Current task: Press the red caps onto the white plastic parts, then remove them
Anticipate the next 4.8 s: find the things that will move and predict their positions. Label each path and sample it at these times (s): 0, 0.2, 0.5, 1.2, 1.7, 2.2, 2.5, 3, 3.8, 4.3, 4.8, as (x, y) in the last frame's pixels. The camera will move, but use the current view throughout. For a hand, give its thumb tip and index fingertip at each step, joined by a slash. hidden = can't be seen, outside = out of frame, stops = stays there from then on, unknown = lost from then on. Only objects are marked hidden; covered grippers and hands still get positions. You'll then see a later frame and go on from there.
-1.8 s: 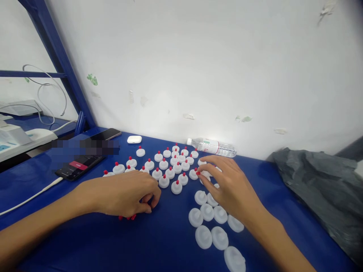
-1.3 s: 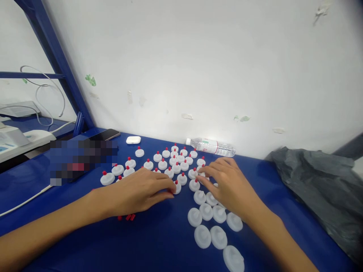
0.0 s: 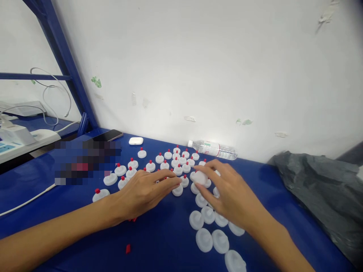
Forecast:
white plastic part: (199, 178) (190, 187) (189, 188) (182, 190) (224, 166) (232, 172) (229, 176) (232, 179) stops
white plastic part: hidden hidden hidden (230, 196) (230, 196) (230, 196) (230, 196) (230, 196) (230, 196) (228, 186) (197, 182)
small red cap: hidden hidden hidden (175, 189) (215, 164) (230, 168) hidden hidden hidden hidden hidden
small red cap: (128, 248) (128, 248) (128, 248) (128, 248) (128, 248) (144, 244) (169, 225) (193, 252) hidden hidden hidden
left hand: (172, 185)/(180, 182) (172, 185)/(182, 183) (174, 188)/(182, 185) (164, 189)/(172, 196) (141, 240)/(158, 226) (137, 234)/(143, 243) (155, 224)/(157, 235) (183, 250)/(189, 227) (173, 262)/(192, 269) (179, 213)/(190, 215) (175, 189)/(182, 183)
right hand: (199, 184)/(195, 170) (188, 193)/(187, 181) (185, 195)/(185, 181) (181, 201)/(176, 184) (218, 165)/(216, 163) (232, 168)/(231, 169) (232, 173)/(231, 176) (233, 166)/(234, 170) (235, 181)/(230, 182) (230, 189)/(227, 185) (195, 190)/(191, 176)

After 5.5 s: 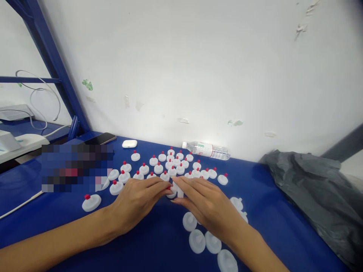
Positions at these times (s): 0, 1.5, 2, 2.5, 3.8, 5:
white plastic part: (179, 189) (218, 186) stops
white plastic part: (212, 192) (212, 192) (211, 183) (186, 189) (180, 186) (212, 170)
small red cap: hidden hidden (167, 184) (174, 187) (171, 185) (204, 168)
left hand: (166, 188)/(169, 189) (135, 207)/(137, 217) (163, 187)/(167, 189) (167, 190)/(177, 189) (166, 188)/(173, 185) (132, 204)/(136, 207)
right hand: (177, 200)/(173, 181) (220, 178)/(216, 176) (211, 185)/(209, 180) (185, 196)/(181, 184) (180, 196)/(177, 181) (209, 170)/(206, 168)

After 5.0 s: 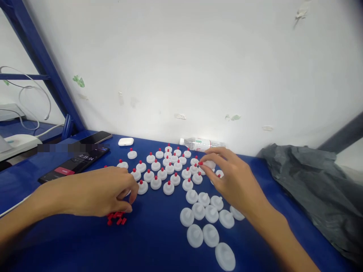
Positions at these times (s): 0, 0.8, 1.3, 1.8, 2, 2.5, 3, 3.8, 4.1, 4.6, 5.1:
white plastic part: (209, 165) (209, 183) stops
white plastic part: (204, 199) (204, 199) (205, 197) (191, 183) (181, 190) (176, 185) (174, 189) (211, 173) (205, 190) hidden hidden
white plastic part: (192, 196) (192, 196) (192, 196) (192, 196) (192, 196) (192, 196) (192, 196) (192, 196) (192, 196) (193, 193) (182, 191)
small red cap: hidden hidden hidden (170, 184) (172, 183) (167, 183) (166, 184) (202, 173) (204, 184) hidden hidden
small red cap: hidden hidden hidden hidden hidden hidden hidden (132, 217) (149, 206) (169, 186) (170, 191)
left hand: (129, 202)/(132, 205) (148, 189)/(150, 192) (161, 186)/(167, 187) (160, 186)/(168, 181) (161, 189)/(171, 184) (163, 184)/(168, 179) (158, 185)/(166, 190) (123, 215)/(134, 217) (142, 205)/(147, 210) (162, 188)/(172, 191) (166, 192)/(179, 190)
right hand: (206, 165)/(203, 163) (208, 187)/(205, 186) (209, 199)/(202, 193) (192, 188)/(185, 176) (180, 196)/(176, 186) (173, 194)/(174, 178) (171, 196)/(168, 179) (206, 173)/(205, 171) (207, 186)/(205, 189) (196, 190)/(195, 192) (180, 197)/(175, 189)

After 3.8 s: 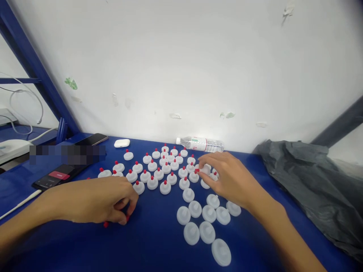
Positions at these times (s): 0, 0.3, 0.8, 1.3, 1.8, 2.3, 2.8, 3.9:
white plastic part: (205, 172) (200, 188) hidden hidden hidden hidden hidden hidden
white plastic part: (188, 195) (188, 195) (188, 192) (176, 191) (175, 186) (170, 191) (181, 186) (173, 192)
small red cap: (197, 172) (199, 183) hidden hidden hidden hidden hidden hidden
small red cap: (127, 218) (144, 206) (161, 186) (163, 191) (161, 187) (158, 191) (172, 186) (174, 187)
left hand: (118, 217)/(129, 219) (137, 206)/(143, 211) (157, 188)/(166, 191) (160, 192)/(173, 190) (159, 190)/(168, 187) (152, 194)/(159, 204) (123, 208)/(131, 207) (116, 208)/(124, 215)
right hand: (201, 172)/(200, 170) (202, 185)/(201, 187) (191, 189)/(190, 190) (174, 196)/(169, 188) (168, 196)/(168, 184) (161, 205)/(162, 194) (177, 188)/(176, 186) (180, 221)/(181, 209)

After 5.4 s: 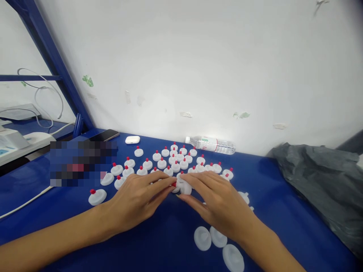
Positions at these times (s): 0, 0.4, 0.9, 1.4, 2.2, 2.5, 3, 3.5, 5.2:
white plastic part: (184, 185) (181, 190) (178, 190) (208, 171) (224, 166) stops
white plastic part: (244, 198) (244, 198) (244, 198) (244, 198) (244, 198) (244, 198) (236, 199) (228, 165) (177, 189)
small red cap: (174, 184) (172, 186) (172, 191) (198, 172) (227, 162) stops
small red cap: hidden hidden hidden hidden hidden hidden hidden (148, 192) (168, 190)
left hand: (168, 187)/(176, 183) (161, 188)/(171, 194) (164, 189)/(167, 206) (165, 193)/(172, 198) (165, 192)/(164, 204) (144, 183)/(131, 194) (127, 199)/(126, 203) (143, 191)/(143, 198) (164, 191)/(166, 201)
right hand: (181, 195)/(180, 179) (177, 199)/(175, 182) (176, 200)/(172, 186) (204, 172)/(199, 171) (234, 158)/(236, 165) (235, 181)/(246, 191) (231, 198)/(237, 197) (227, 168)/(226, 167) (173, 203)/(173, 184)

